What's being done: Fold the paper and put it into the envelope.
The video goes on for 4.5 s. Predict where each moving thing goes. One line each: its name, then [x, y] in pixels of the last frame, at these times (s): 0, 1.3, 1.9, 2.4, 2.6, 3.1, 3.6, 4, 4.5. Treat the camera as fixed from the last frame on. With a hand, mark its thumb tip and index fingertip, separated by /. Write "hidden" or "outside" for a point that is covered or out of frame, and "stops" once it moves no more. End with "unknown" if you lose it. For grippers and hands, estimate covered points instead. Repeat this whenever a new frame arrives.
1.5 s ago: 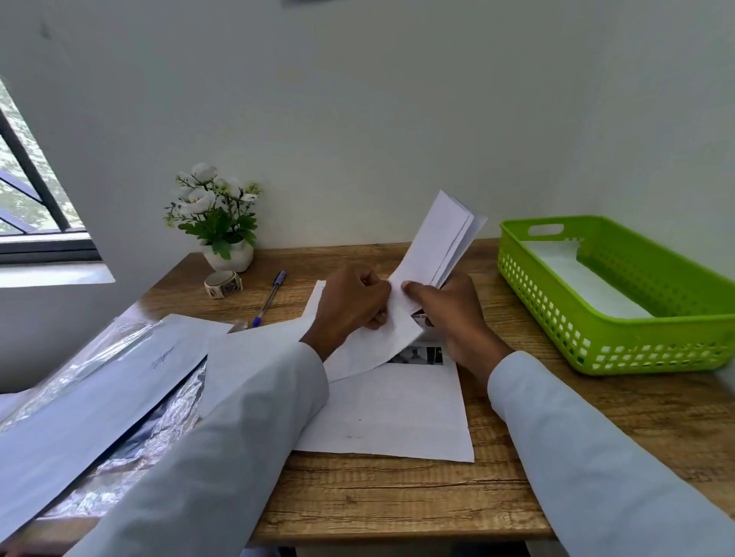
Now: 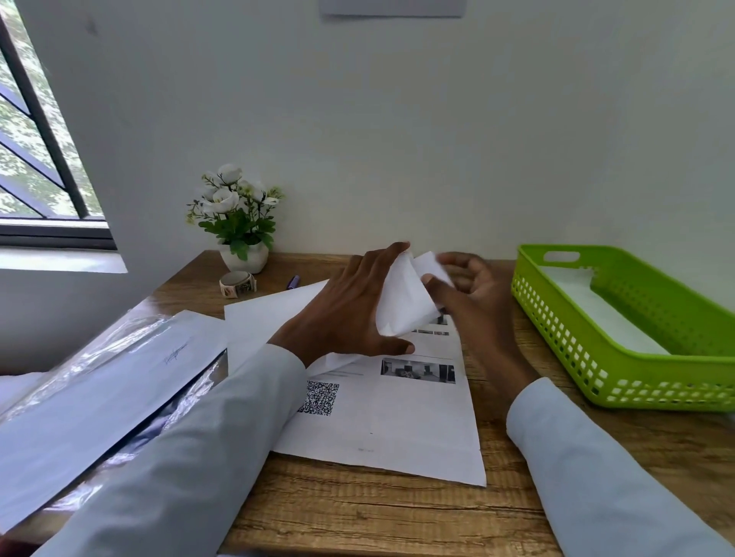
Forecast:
long white envelope: [316, 325] [354, 308] [369, 246] [395, 320] [389, 346] [383, 365] [377, 379] [376, 382] [413, 395]
left hand: [414, 347]/[401, 242] [388, 230]/[386, 229] [385, 156]/[386, 173] [387, 190]/[389, 179] [377, 226]/[381, 226] [380, 256]/[384, 244] [382, 265]/[386, 259] [380, 249]/[389, 261] [388, 291]/[399, 273]
right hand: [428, 277]/[437, 259] [432, 258]/[434, 255] [484, 162]/[466, 181] [444, 190]/[448, 170] [433, 238]/[432, 222] [421, 271]/[425, 253] [410, 284]/[415, 262] [411, 286]/[412, 277] [418, 286]/[408, 279]

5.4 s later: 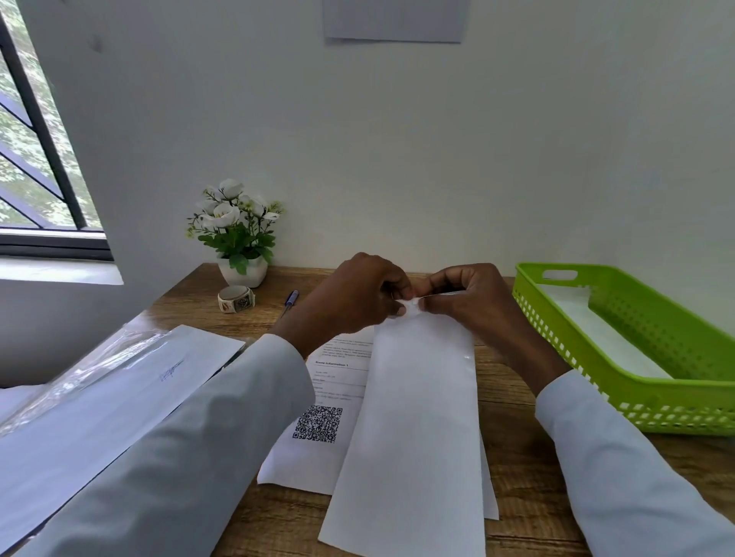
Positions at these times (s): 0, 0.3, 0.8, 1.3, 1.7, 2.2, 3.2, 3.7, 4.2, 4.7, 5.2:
long white envelope: [416, 423] [428, 427] [413, 432] [431, 439] [428, 434] [428, 423] [407, 406] [422, 426] [419, 438] [369, 411] [368, 400]
left hand: [402, 308]/[410, 294] [412, 310]/[414, 306] [395, 306]/[398, 309] [402, 325]/[405, 306] [406, 299]/[404, 301] [388, 298]/[396, 286] [372, 286]/[378, 279] [389, 288]/[392, 284] [409, 299]/[406, 296] [371, 275]/[369, 277] [371, 258]/[368, 264]
right hand: [421, 303]/[416, 291] [422, 305]/[424, 294] [421, 309]/[416, 297] [416, 315]/[417, 297] [417, 318]/[419, 294] [432, 292]/[430, 291] [448, 286]/[438, 281] [419, 292]/[423, 287] [413, 293]/[414, 295] [433, 284]/[434, 286] [432, 273]/[441, 276]

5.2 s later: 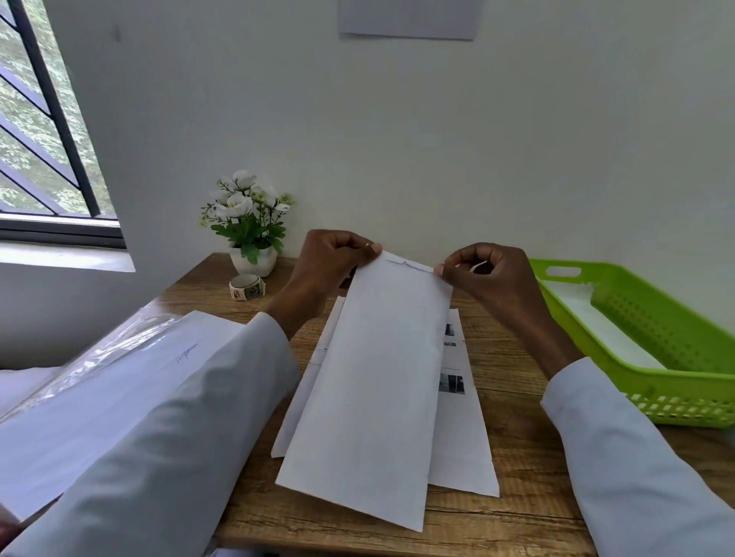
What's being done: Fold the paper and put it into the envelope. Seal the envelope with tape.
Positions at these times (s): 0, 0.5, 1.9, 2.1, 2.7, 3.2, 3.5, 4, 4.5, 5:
long white envelope: [380, 377] [404, 378] [361, 352] [365, 360] [350, 360] stops
small roll of printed stickers: [247, 287] [247, 287] [247, 287] [247, 287] [247, 287] [255, 274] [299, 264] [320, 279] [306, 282] [322, 281]
left hand: [380, 249]/[377, 255] [394, 235]/[395, 240] [359, 315]/[351, 315] [358, 328]/[355, 328] [334, 327]/[329, 319] [323, 311]/[323, 310] [305, 290]/[310, 286] [319, 290]/[309, 268] [327, 291]/[305, 277] [322, 287]/[326, 281]
right hand: [439, 265]/[448, 268] [383, 273]/[381, 277] [428, 340]/[424, 329] [425, 316]/[437, 311] [250, 284]/[239, 272] [259, 286]/[256, 275] [304, 271]/[300, 269] [332, 282]/[328, 273] [321, 268]/[322, 266] [331, 273]/[332, 267]

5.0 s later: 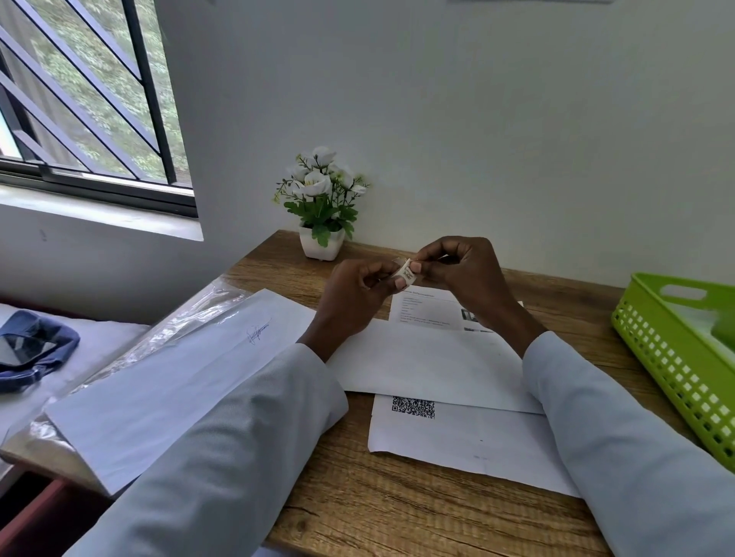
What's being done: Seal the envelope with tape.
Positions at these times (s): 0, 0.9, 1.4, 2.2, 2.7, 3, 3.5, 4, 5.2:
small roll of printed stickers: [402, 274] [400, 275] [401, 276] [394, 289] [391, 286] [396, 282] [396, 281] [393, 281] [329, 265]
left hand: [402, 281]/[405, 274] [403, 276]/[405, 271] [399, 277]/[404, 275] [399, 272]/[402, 285] [393, 266]/[394, 284] [391, 262]/[394, 277] [388, 258]/[397, 267] [387, 256]/[396, 266] [322, 275]/[318, 277]
right hand: [414, 266]/[417, 260] [422, 266]/[418, 267] [423, 272]/[416, 268] [407, 284]/[404, 278] [413, 270]/[407, 269] [419, 264]/[410, 264] [408, 263]/[409, 259] [409, 267]/[413, 261] [476, 263]/[472, 263]

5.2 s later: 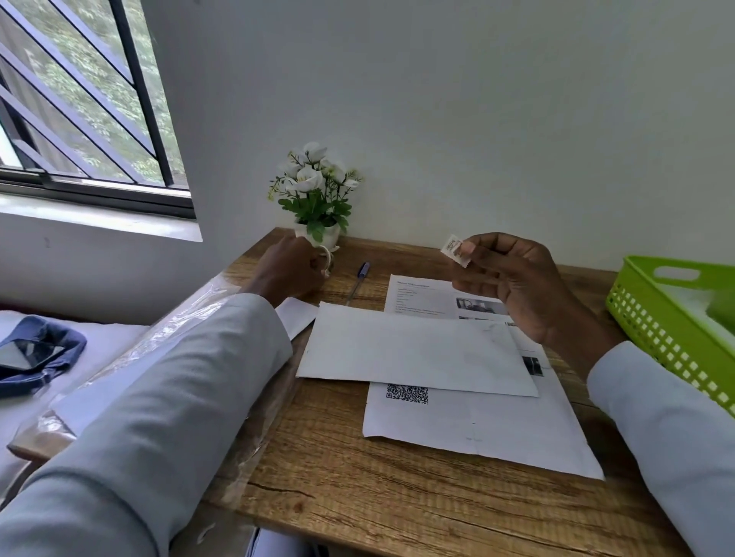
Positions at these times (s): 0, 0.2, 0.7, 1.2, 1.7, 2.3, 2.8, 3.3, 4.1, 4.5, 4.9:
long white envelope: [413, 349] [413, 349] [413, 349] [419, 348] [413, 350] [423, 366] [442, 357] stops
small roll of printed stickers: [323, 260] [318, 261] [319, 265] [310, 270] stops
small printed sticker: [456, 249] [464, 262] [487, 284] [514, 303] [508, 313] [516, 310] [517, 292] stops
left hand: [317, 270]/[314, 271] [309, 270]/[305, 276] [319, 262]/[315, 256] [483, 331]/[472, 309] [495, 348]/[479, 315] [489, 341]/[471, 320] [502, 282]/[510, 289] [500, 276]/[513, 286] [504, 278]/[514, 291] [506, 287]/[508, 287] [513, 286]/[516, 287]
right hand: [464, 250]/[461, 251] [469, 261]/[466, 262] [500, 286]/[490, 284] [522, 300]/[520, 303] [517, 310]/[517, 310] [521, 307]/[522, 307] [527, 292]/[520, 292] [528, 287]/[516, 286] [530, 290]/[522, 286] stops

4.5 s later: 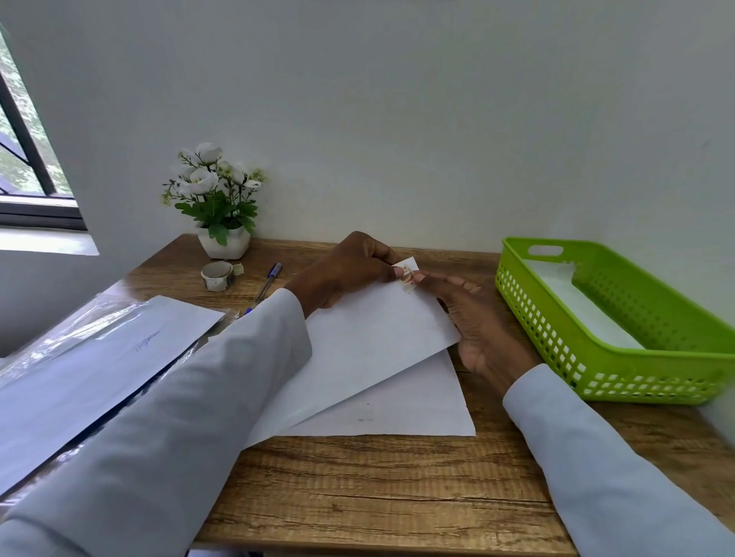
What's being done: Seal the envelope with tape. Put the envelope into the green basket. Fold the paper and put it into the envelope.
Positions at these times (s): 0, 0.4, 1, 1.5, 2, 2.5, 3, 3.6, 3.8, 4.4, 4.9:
long white envelope: [341, 345] [341, 345] [386, 292] [383, 243] [592, 241] [614, 308] [586, 306] [589, 309] [589, 309] hidden hidden
small printed sticker: [408, 277] [407, 276] [469, 241] [479, 290] [707, 279] hidden hidden hidden hidden hidden hidden
left hand: [398, 274]/[401, 275] [403, 273]/[407, 274] [324, 272]/[324, 263] [318, 221]/[320, 217] [499, 205]/[482, 209] [548, 271]/[545, 245] [532, 275]/[535, 254] [564, 263]/[556, 263] [503, 248]/[493, 243] [169, 337]/[144, 312] [162, 351]/[134, 304]
right hand: [411, 279]/[412, 275] [410, 275]/[415, 273] [468, 241]/[479, 246] [446, 266]/[445, 255] [651, 247]/[656, 242] [673, 312]/[679, 298] [637, 327]/[637, 308] [582, 268]/[592, 270] [514, 228]/[518, 239] [205, 320]/[210, 320] [188, 329]/[211, 305]

